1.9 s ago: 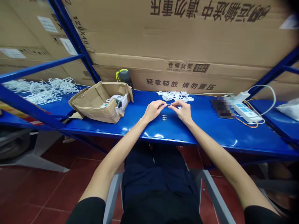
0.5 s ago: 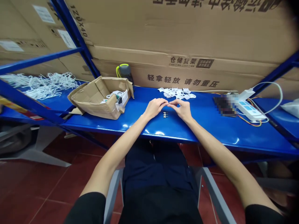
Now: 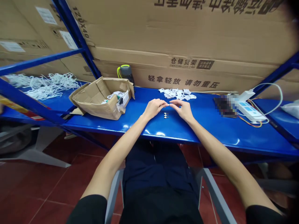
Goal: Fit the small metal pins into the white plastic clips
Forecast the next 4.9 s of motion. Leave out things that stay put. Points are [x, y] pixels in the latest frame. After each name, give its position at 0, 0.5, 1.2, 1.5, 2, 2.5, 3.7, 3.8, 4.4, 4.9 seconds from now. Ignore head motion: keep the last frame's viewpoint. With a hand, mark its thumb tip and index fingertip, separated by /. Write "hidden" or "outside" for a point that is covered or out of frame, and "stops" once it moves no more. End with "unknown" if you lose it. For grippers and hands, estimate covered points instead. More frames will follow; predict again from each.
small metal pin with white clip: [169, 105] [169, 104] [167, 109] [166, 111] [166, 112] [166, 112] [166, 112] [166, 112] [166, 112] hidden
left hand: [167, 105]/[167, 106] [166, 104]/[166, 105] [166, 103]/[166, 103] [165, 102]/[165, 104] [162, 101]/[163, 99] [157, 121]/[157, 114] [157, 121]/[157, 116] [157, 121]/[157, 116] [157, 121]/[157, 117] [151, 115]/[149, 108]
right hand: [169, 104]/[169, 104] [170, 105]/[170, 106] [168, 109]/[168, 110] [166, 111]/[165, 112] [168, 108]/[166, 108] [175, 126]/[174, 117] [173, 127]/[173, 117] [173, 127]/[173, 117] [172, 127]/[175, 114] [154, 119]/[157, 109]

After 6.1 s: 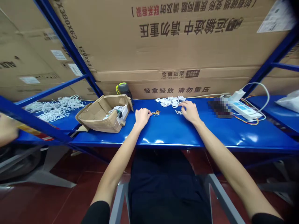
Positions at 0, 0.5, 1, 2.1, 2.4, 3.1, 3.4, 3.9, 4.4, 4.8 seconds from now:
left hand: [151, 113]/[151, 114] [153, 113]/[154, 114] [159, 116]/[157, 117] [167, 113]/[168, 112] stops
right hand: [183, 107]/[177, 107] [180, 109]/[176, 109] [184, 109]/[182, 110] [179, 110]/[177, 111] [176, 116]/[176, 115] [174, 114]/[173, 114] [171, 113]/[171, 112] stops

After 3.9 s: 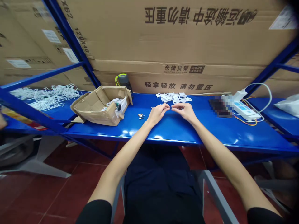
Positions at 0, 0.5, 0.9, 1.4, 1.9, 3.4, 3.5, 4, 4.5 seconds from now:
small brass pin: [170, 108] [170, 109] [169, 108] [169, 108] [169, 108] [166, 118] stops
small white plastic clip: [171, 108] [171, 109] [171, 108] [171, 108] [171, 108] [164, 117] stops
left hand: [169, 108]/[170, 108] [170, 109]/[171, 107] [168, 108]/[169, 108] [168, 108]/[169, 108] [168, 109]/[169, 109] [155, 108]/[155, 109] [155, 108]/[154, 110] [155, 110]/[155, 110] [156, 111]/[158, 112]
right hand: [171, 108]/[171, 107] [170, 110]/[170, 110] [171, 109]/[171, 107] [171, 107]/[172, 109] [171, 108]/[171, 110] [175, 107]/[174, 108] [179, 105]/[178, 107] [177, 110]/[176, 110] [173, 111]/[172, 112]

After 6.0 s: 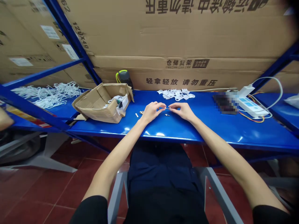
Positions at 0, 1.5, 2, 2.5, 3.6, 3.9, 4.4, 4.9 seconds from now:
left hand: [165, 109]/[166, 108] [166, 111]/[166, 111] [166, 111]/[166, 111] [168, 116]/[165, 115] [155, 105]/[157, 105] [154, 106]/[157, 106] [153, 106]/[155, 106] [152, 107]/[154, 106]
right hand: [170, 109]/[168, 109] [168, 111]/[167, 111] [168, 111]/[168, 112] [170, 112]/[170, 114] [185, 104]/[182, 104] [181, 105]/[179, 105] stops

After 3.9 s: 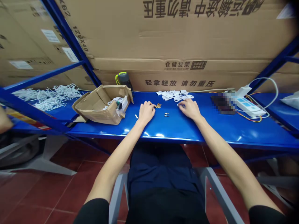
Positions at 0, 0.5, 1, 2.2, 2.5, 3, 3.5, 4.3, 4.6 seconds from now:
small white plastic clip: hidden [178, 106] [178, 106] [169, 108] [168, 108] [168, 109] [167, 109] stops
left hand: [154, 108]/[156, 107] [153, 107]/[154, 107] [152, 108]/[154, 107] [164, 108]/[164, 109] [165, 108]/[164, 109] [166, 109]/[165, 109] [166, 109]/[164, 109] [161, 110]/[162, 110] [153, 107]/[156, 106]
right hand: [180, 106]/[178, 106] [180, 106]/[178, 108] [180, 106]/[178, 108] [169, 108]/[169, 107] [168, 110]/[167, 108] [167, 110]/[169, 109] [167, 109]/[166, 109] [169, 111]/[169, 113] [168, 111]/[168, 112]

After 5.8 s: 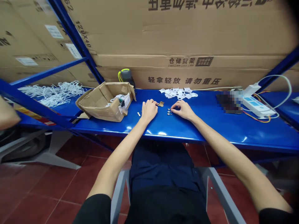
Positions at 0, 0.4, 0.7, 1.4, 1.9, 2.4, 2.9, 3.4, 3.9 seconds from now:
left hand: [155, 105]/[158, 106] [156, 105]/[158, 106] [156, 105]/[158, 106] [156, 105]/[158, 106] [156, 105]/[158, 106] [157, 105]/[159, 106] [163, 104]/[163, 105] [167, 107]/[167, 105] [164, 104]/[164, 105]
right hand: [171, 109]/[171, 110] [171, 109]/[171, 109] [171, 109]/[171, 110] [171, 110]/[171, 111] [173, 108]/[172, 109] [178, 103]/[177, 105] [174, 105]/[173, 105] [171, 108]/[170, 109] [184, 101]/[183, 101]

